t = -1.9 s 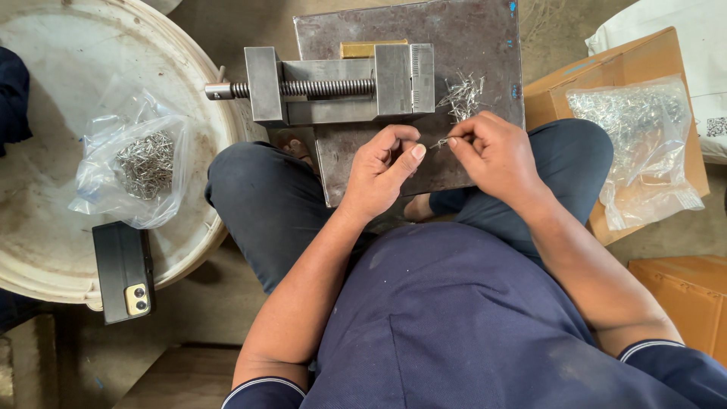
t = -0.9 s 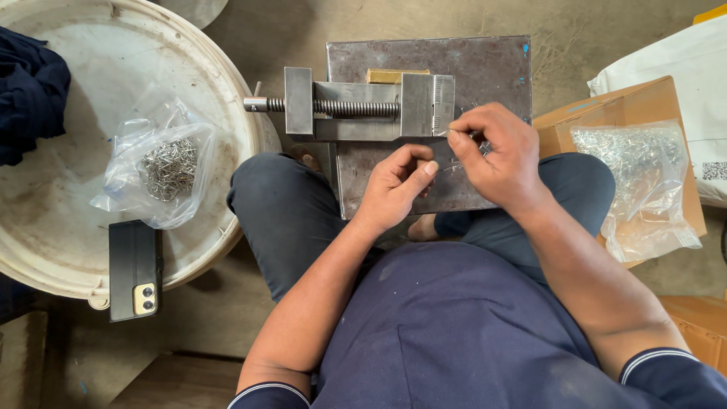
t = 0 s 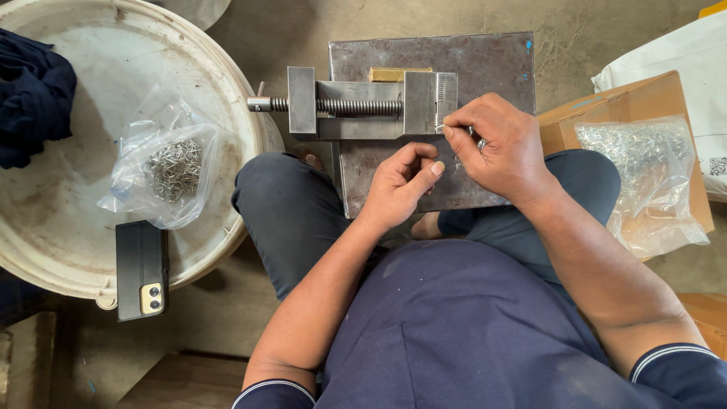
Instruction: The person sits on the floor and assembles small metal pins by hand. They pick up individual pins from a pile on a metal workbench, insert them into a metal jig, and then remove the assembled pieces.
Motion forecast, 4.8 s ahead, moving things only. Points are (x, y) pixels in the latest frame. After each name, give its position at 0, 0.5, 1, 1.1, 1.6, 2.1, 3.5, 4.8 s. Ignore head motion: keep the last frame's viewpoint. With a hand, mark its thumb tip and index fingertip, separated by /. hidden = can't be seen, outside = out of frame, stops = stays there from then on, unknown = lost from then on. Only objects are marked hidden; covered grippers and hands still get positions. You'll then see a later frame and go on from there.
small metal pin: hidden (456, 162) (449, 169) (450, 166) (444, 167) (444, 124) hidden hidden
small metal pin: hidden hidden hidden hidden hidden hidden (460, 163) (445, 165)
left hand: (439, 167)/(439, 161) (434, 165)/(434, 156) (436, 162)/(436, 151) (439, 165)/(439, 151) (435, 165)/(439, 179) (438, 168)/(440, 164) (436, 166)/(438, 158) (444, 171)/(444, 174)
right hand: (447, 127)/(450, 121) (467, 150)/(469, 142) (452, 169)/(456, 166) (457, 166)/(458, 165) (452, 170)/(452, 161) (454, 125)/(457, 120) (467, 168)/(469, 161) (456, 168)/(455, 162)

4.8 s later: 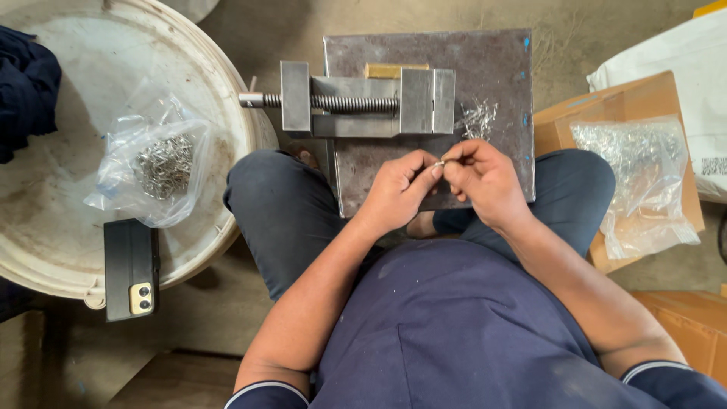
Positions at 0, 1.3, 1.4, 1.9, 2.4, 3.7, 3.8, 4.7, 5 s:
small metal pin: (440, 164) (440, 121) (439, 123) (440, 101) (439, 101) (447, 153) (438, 165) (439, 122) (436, 123)
left hand: (439, 169)/(439, 172) (435, 170)/(432, 178) (434, 170)/(432, 178) (435, 169)/(431, 179) (436, 170)/(433, 179) (436, 170)/(437, 171) (439, 173)/(438, 172) (428, 160)/(427, 155) (431, 163)/(429, 156)
right hand: (450, 166)/(450, 160) (446, 121)/(450, 119) (446, 123)/(451, 120) (448, 102)/(453, 98) (446, 103)/(452, 100) (450, 147)/(457, 140) (444, 165)/(453, 158) (446, 124)/(451, 120) (444, 123)/(446, 118)

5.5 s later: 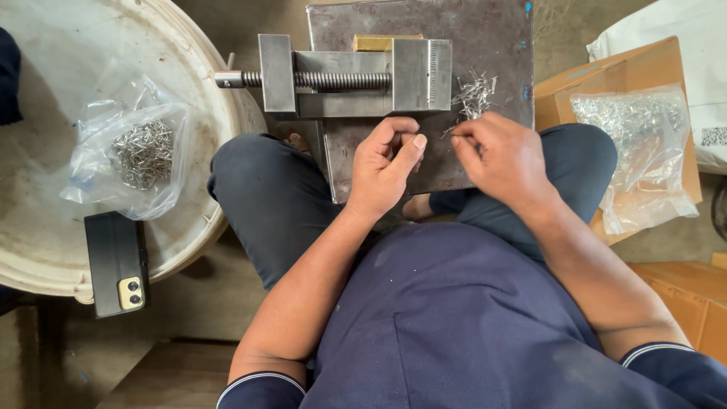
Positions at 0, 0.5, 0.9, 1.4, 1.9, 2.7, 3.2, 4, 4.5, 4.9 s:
small metal pin: (448, 133) (437, 143) (441, 144) (441, 121) (434, 102) hidden hidden hidden hidden hidden
small metal pin: hidden hidden hidden hidden hidden (465, 140) (458, 148) (444, 119) (433, 108) hidden
left hand: (419, 141)/(419, 130) (423, 142)/(421, 129) (432, 151)/(436, 154) (424, 147)/(429, 138) (430, 151)/(429, 139) (427, 152)/(426, 139) (436, 153)/(433, 144) (431, 152)/(433, 143) (436, 154)/(433, 146) (424, 145)/(424, 138)
right hand: (454, 136)/(457, 131) (442, 143)/(446, 142) (451, 139)/(448, 140) (449, 122)/(454, 119) (443, 102)/(447, 100) (483, 133)/(486, 125) (464, 138)/(469, 136) (451, 121)/(455, 119) (441, 112)/(440, 105) (459, 115)/(463, 107)

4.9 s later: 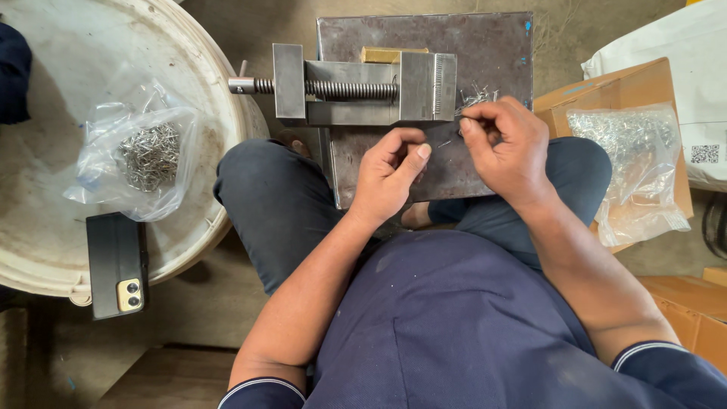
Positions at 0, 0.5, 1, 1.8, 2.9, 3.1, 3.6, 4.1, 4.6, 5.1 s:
small metal pin: (444, 144) (444, 144) (450, 156) (450, 164) (442, 87) (441, 87) (439, 88) (443, 121) (436, 120) hidden
left hand: (427, 151)/(428, 145) (434, 153)/(431, 143) (445, 164)/(449, 163) (446, 169)/(446, 173) (450, 170)/(446, 158) (450, 171)/(446, 158) (451, 171)/(447, 158) (447, 169)/(443, 146) (446, 174)/(444, 134) (445, 169)/(443, 153)
right hand: (462, 123)/(467, 117) (452, 143)/(461, 143) (450, 157)/(456, 155) (458, 168)/(456, 162) (449, 88)/(456, 85) (448, 88)/(456, 85) (448, 88)/(456, 86) (449, 118)/(456, 114) (447, 119)/(450, 113) (492, 134)/(494, 128)

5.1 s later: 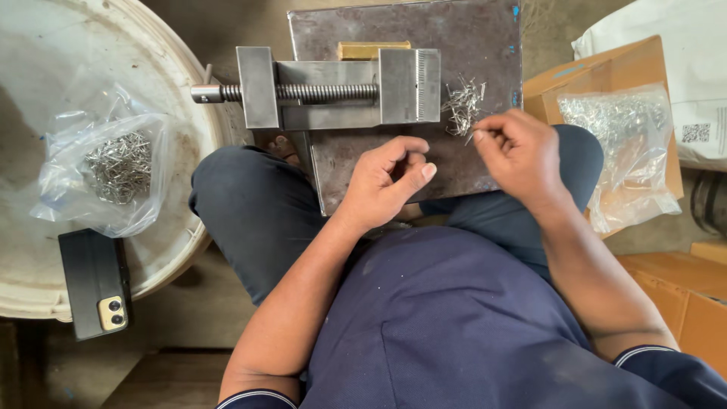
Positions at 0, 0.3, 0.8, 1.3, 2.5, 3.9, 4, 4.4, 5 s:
small metal pin: hidden (459, 133) (459, 143) (437, 157) (437, 160) (427, 125) (424, 125) (423, 125) hidden
left hand: (430, 171)/(427, 154) (430, 168)/(429, 153) (427, 165)/(426, 151) (444, 180)/(437, 168) (430, 172)/(430, 160) (434, 178)/(428, 137) stops
right hand: (478, 131)/(480, 125) (465, 140)/(467, 136) (466, 138)/(468, 134) (447, 156)/(447, 150) (444, 161)/(448, 155) (438, 133)/(437, 117) (436, 134)/(433, 120) (433, 134)/(431, 120) (458, 162)/(459, 150)

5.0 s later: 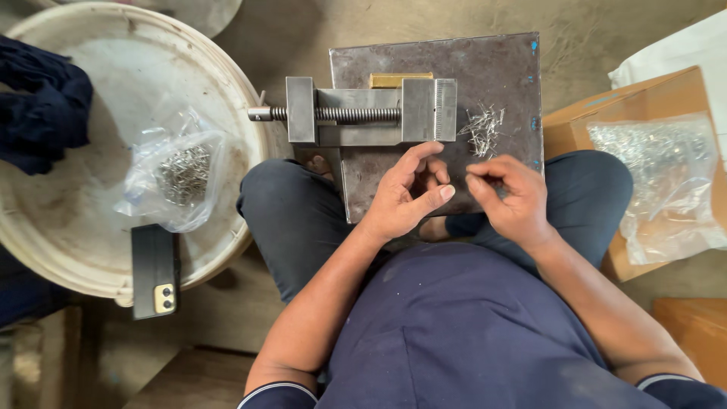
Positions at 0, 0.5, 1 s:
left hand: (447, 194)/(442, 150) (441, 171)/(438, 146) (270, 121)/(264, 111)
right hand: (471, 178)/(471, 167) (468, 202)/(467, 186) (468, 199)/(467, 185)

